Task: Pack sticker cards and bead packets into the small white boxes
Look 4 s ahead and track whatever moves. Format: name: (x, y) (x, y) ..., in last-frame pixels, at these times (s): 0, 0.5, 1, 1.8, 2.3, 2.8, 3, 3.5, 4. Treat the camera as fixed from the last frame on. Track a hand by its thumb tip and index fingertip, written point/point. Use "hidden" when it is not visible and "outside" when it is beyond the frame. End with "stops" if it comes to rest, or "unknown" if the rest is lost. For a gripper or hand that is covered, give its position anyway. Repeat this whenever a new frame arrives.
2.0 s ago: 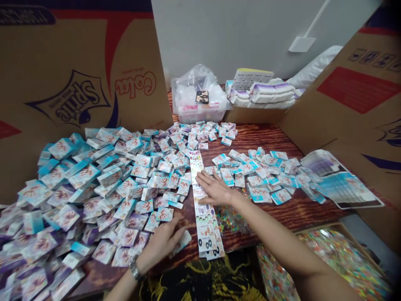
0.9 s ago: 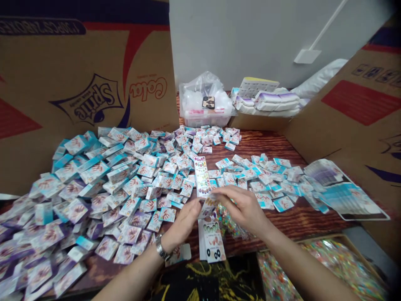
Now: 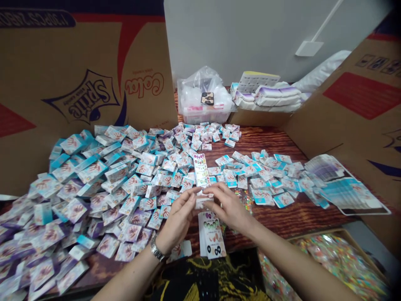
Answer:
nail sticker strip: (203, 201) (240, 191) (256, 236) (259, 208) (218, 211) hidden hidden hidden hidden
small white and blue box: (182, 250) (188, 247) (186, 253) (199, 218) (211, 215) (212, 215) (213, 215) (213, 209) (217, 207)
clear packet of colorful beads: hidden hidden hidden hidden (225, 203) (219, 207) (219, 209) (218, 201) hidden
left hand: (198, 197)/(202, 190) (184, 244)/(193, 231) (170, 252)/(188, 244) (198, 229)/(201, 207) (207, 225)/(212, 205) (200, 223)/(213, 205) (203, 224)/(212, 205) (207, 218)/(212, 198) (209, 217)/(217, 202)
right hand: (205, 202)/(202, 195) (246, 193)/(244, 191) (261, 235)/(257, 236) (266, 210)/(261, 210) (229, 216)/(220, 210) (226, 223)/(217, 221) (224, 218)/(215, 211) (222, 212)/(217, 207) (221, 208)/(219, 197)

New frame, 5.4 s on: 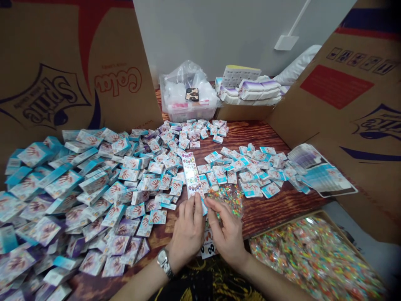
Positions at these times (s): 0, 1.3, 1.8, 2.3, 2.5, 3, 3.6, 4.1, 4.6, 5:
nail sticker strip: (194, 186) (197, 204) (192, 206) (201, 204) (193, 208) (203, 209) (249, 199) (242, 210) (237, 220) (242, 219)
small white and blue box: hidden hidden hidden hidden hidden hidden hidden hidden (213, 181) (207, 195)
left hand: (199, 216)/(201, 196) (195, 218)/(198, 205) (188, 198)/(202, 203) (208, 223)/(208, 220) (202, 217)/(202, 209) (202, 213)/(206, 206) (221, 180)/(231, 177) (224, 172)/(230, 170) (218, 191)/(216, 177) (206, 200)/(207, 186)
right hand: (212, 214)/(206, 202) (197, 199)/(192, 192) (207, 227)/(196, 227) (211, 188)/(204, 186) (205, 220)/(193, 213) (205, 211)/(200, 200) (254, 197)/(251, 199) (246, 210)/(243, 212) (237, 222)/(238, 217) (242, 220)/(243, 222)

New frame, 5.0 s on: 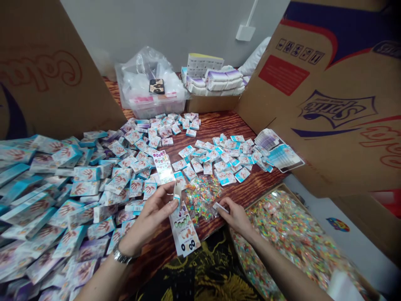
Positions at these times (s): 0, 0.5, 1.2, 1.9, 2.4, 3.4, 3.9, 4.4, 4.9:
nail sticker strip: (219, 207) (210, 200) (198, 194) (182, 200) hidden hidden hidden hidden hidden
small white and blue box: (177, 194) (192, 218) (175, 212) (172, 220) (173, 221) (169, 217) (176, 211) (176, 211) (176, 207)
clear packet of colorful beads: hidden hidden (194, 189) (180, 203) (183, 207) (176, 204) (179, 203) (180, 204) hidden
left hand: (176, 200)/(178, 184) (193, 215)/(201, 205) (171, 202)/(185, 202) (168, 202)/(181, 208) (171, 208)/(181, 207) (169, 201)/(173, 208) (175, 221)/(174, 199) (173, 221)/(176, 199) (170, 217)/(175, 196)
right hand: (219, 208)/(220, 209) (210, 201)/(208, 198) (203, 195)/(196, 193) (196, 216)/(181, 220) (186, 207)/(183, 200) (183, 205)/(178, 204) (183, 210)/(179, 199) (184, 208)/(178, 200) (177, 207)/(178, 198)

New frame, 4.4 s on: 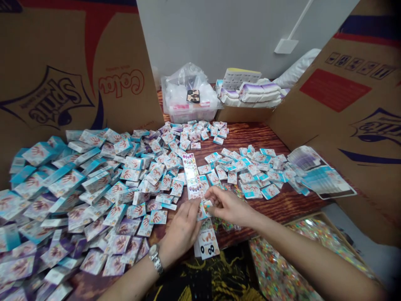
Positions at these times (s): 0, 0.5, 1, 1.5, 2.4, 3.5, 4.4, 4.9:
nail sticker strip: hidden hidden hidden hidden (193, 181) (198, 205) (205, 204) (204, 211)
left hand: (198, 220)/(203, 200) (196, 215)/(204, 196) (197, 217)/(210, 202) (200, 214)/(204, 201) (197, 211)/(193, 190) (196, 212)/(196, 203) (208, 221)/(210, 215) (210, 223)/(212, 218)
right hand: (211, 210)/(206, 201) (205, 208)/(206, 199) (207, 210)/(203, 198) (209, 206)/(205, 200) (203, 220)/(194, 205) (198, 196)/(192, 193) (208, 189)/(201, 187) (210, 196)/(199, 191)

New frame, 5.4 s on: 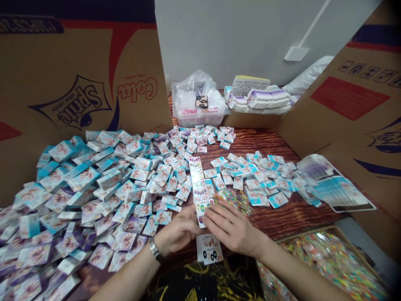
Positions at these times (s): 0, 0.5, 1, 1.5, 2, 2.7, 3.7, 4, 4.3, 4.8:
nail sticker strip: (206, 211) (216, 214) (258, 207) (246, 233) (242, 234) (260, 230) (279, 294) (244, 239) (241, 236) (238, 211)
small white and blue box: hidden hidden hidden hidden (229, 183) (249, 219) (237, 200) (228, 208) (222, 213) (220, 214)
left hand: (208, 232)/(215, 208) (217, 218)/(218, 209) (227, 185)/(229, 187) (225, 184)/(227, 183) (225, 182)/(228, 180) (251, 212)/(255, 220) (239, 196)/(238, 200) (231, 206)/(231, 208) (226, 212)/(224, 210) (215, 223)/(217, 204)
right hand: (214, 228)/(204, 223) (216, 217)/(215, 213) (262, 208)/(259, 209) (246, 231)/(248, 233) (243, 233)/(242, 225) (260, 228)/(259, 224) outside (241, 241)/(240, 232) (238, 239)/(236, 235) (241, 215)/(234, 211)

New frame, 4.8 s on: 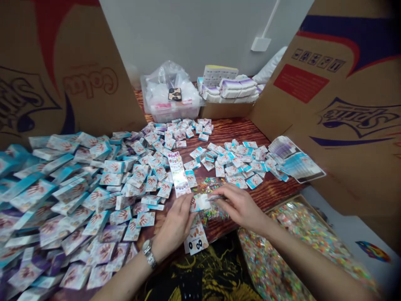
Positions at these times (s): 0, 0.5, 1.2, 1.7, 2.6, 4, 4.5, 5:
nail sticker strip: (214, 197) (203, 194) hidden hidden hidden hidden hidden hidden
small white and blue box: (199, 203) (192, 204) (195, 204) (200, 205) (202, 205) (190, 201) (187, 200) hidden
left hand: (194, 213)/(195, 195) (193, 213)/(195, 195) (191, 212)/(196, 197) (201, 213)/(200, 195) (199, 211)/(201, 189) (193, 209)/(185, 184) (189, 207)/(183, 183) (136, 165)/(123, 143)
right hand: (216, 200)/(211, 198) (208, 206)/(199, 208) (206, 202)/(200, 198) (207, 206)/(203, 205) (208, 202)/(204, 200) (198, 206)/(189, 197) (193, 208)/(186, 197) (186, 195)/(179, 179)

